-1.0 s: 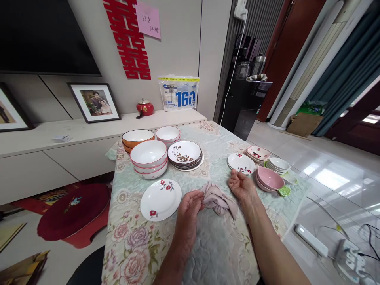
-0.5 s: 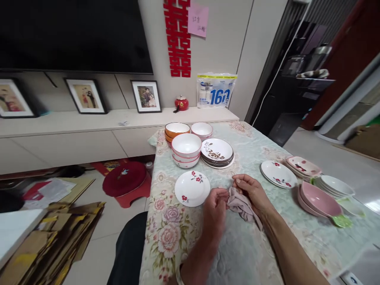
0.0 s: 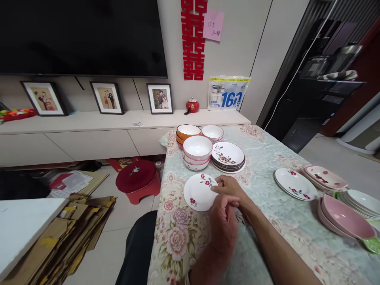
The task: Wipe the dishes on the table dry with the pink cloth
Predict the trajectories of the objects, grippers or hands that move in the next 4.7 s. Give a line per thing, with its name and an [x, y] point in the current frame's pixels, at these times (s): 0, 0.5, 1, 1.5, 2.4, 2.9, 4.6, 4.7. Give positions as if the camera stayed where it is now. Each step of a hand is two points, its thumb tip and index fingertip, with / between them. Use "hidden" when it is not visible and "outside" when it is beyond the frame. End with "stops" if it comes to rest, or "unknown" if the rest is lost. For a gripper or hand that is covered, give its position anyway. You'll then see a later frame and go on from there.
small white plate with red flowers: [201, 192] [205, 194] [223, 185] [219, 186] [225, 196] [230, 198] [244, 215] [243, 211]
pink cloth: [242, 215] [242, 215] [242, 215] [242, 215] [234, 196] [234, 198] [234, 200] [242, 197]
left hand: [227, 204]/[237, 200] [228, 204]/[239, 202] [212, 191]/[202, 180] [217, 194]/[209, 182] [227, 201]/[225, 189] [234, 210]/[229, 186] [238, 215]/[235, 196] [237, 215]/[236, 198]
right hand: [213, 188]/[215, 185] [218, 189]/[224, 190] [236, 183]/[241, 184] [239, 197]/[235, 190] [232, 187]/[230, 184] [227, 193]/[229, 194] [228, 193]/[225, 194] [235, 187]/[235, 192]

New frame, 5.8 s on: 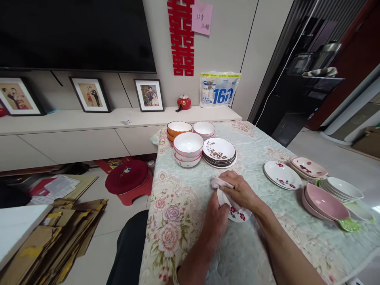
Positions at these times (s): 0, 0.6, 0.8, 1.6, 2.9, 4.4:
pink cloth: [226, 191] [238, 196] [230, 197] [230, 197] [228, 199] [228, 204]
right hand: [219, 186]/[213, 185] [229, 179]/[229, 183] [220, 188]/[219, 190] [219, 186]/[214, 188] [219, 184]/[213, 185] [214, 188]/[207, 187]

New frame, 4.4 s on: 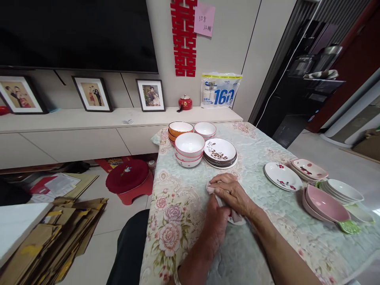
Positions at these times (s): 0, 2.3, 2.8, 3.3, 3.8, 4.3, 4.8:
small white plate with red flowers: [230, 206] [223, 192] [226, 197] [227, 201] [223, 193] [225, 198] [225, 200]
pink cloth: [229, 204] [235, 206] [239, 206] [240, 205] [237, 204] [238, 207] [231, 207]
right hand: [215, 188]/[208, 187] [225, 181]/[223, 181] [227, 180]/[226, 179] [224, 183]/[222, 176] [230, 177]/[229, 174] [225, 180]/[222, 179] [217, 186]/[214, 183]

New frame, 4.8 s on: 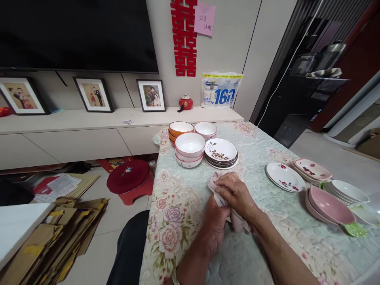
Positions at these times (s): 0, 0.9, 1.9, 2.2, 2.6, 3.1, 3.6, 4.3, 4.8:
small white plate with red flowers: [226, 201] [226, 202] [225, 199] [223, 191] [224, 195] [224, 197] [222, 195] [219, 190] [220, 194]
pink cloth: [232, 208] [235, 213] [241, 208] [237, 206] [237, 206] [237, 204] [236, 206] [234, 201] [228, 213]
left hand: [233, 212]/[231, 189] [234, 211]/[230, 185] [229, 210]/[223, 183] [234, 211]/[226, 182] [232, 215]/[227, 185] [231, 214]/[227, 185] [226, 213]/[223, 184] [227, 207]/[223, 184] [235, 198]/[228, 182]
right hand: [218, 187]/[214, 184] [219, 186]/[215, 181] [229, 177]/[227, 174] [231, 176]/[229, 175] [226, 179]/[224, 182] [228, 180]/[226, 183] [228, 181]/[226, 185] [231, 176]/[233, 181] [217, 189]/[216, 189]

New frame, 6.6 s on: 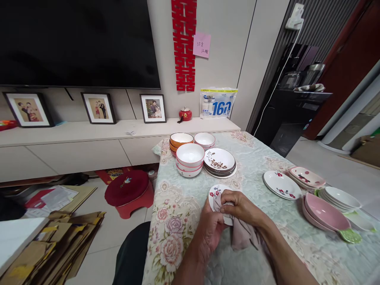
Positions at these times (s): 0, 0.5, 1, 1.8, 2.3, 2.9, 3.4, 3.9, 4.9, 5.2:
small white plate with red flowers: [221, 203] [222, 203] [227, 205] [222, 199] [228, 213] [228, 207] [231, 211] [231, 211] [231, 208] [231, 207]
pink cloth: [240, 227] [235, 221] [237, 210] [238, 209] [231, 215] [241, 216] [244, 218] [231, 208] [216, 200] [243, 218]
left hand: [226, 223]/[225, 195] [227, 223]/[224, 192] [232, 224]/[226, 192] [227, 210]/[218, 190] [234, 222]/[231, 197] [233, 214]/[226, 192] [235, 216]/[230, 196] [238, 225]/[231, 194] unknown
right hand: [221, 207]/[221, 212] [219, 198]/[220, 202] [230, 186]/[230, 188] [232, 183]/[233, 191] [217, 196]/[214, 200] [229, 185]/[228, 191] [229, 186]/[227, 190] [220, 191]/[215, 191] [214, 198]/[208, 196] [230, 184]/[227, 187]

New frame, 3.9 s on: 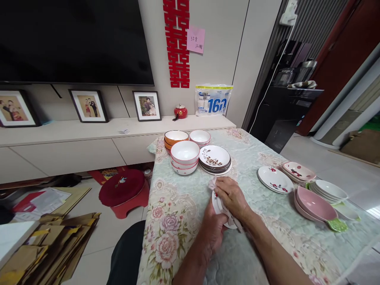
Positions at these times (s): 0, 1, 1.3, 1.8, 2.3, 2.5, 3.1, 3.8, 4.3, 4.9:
small white plate with red flowers: [225, 207] [225, 204] [225, 203] [215, 198] [216, 201] [214, 197] [209, 192] [215, 197] [213, 195] [207, 191]
pink cloth: [225, 204] [211, 197] [237, 213] [222, 201] [223, 213] [231, 213] [230, 213] [229, 207] [229, 210] [226, 210]
right hand: [215, 188]/[210, 188] [209, 195]/[203, 193] [225, 181]/[222, 184] [216, 187]/[210, 181] [213, 195]/[211, 195] [217, 196]/[217, 198] [218, 193]/[218, 197] [222, 185]/[222, 188] [219, 187]/[219, 191] [214, 193]/[213, 197]

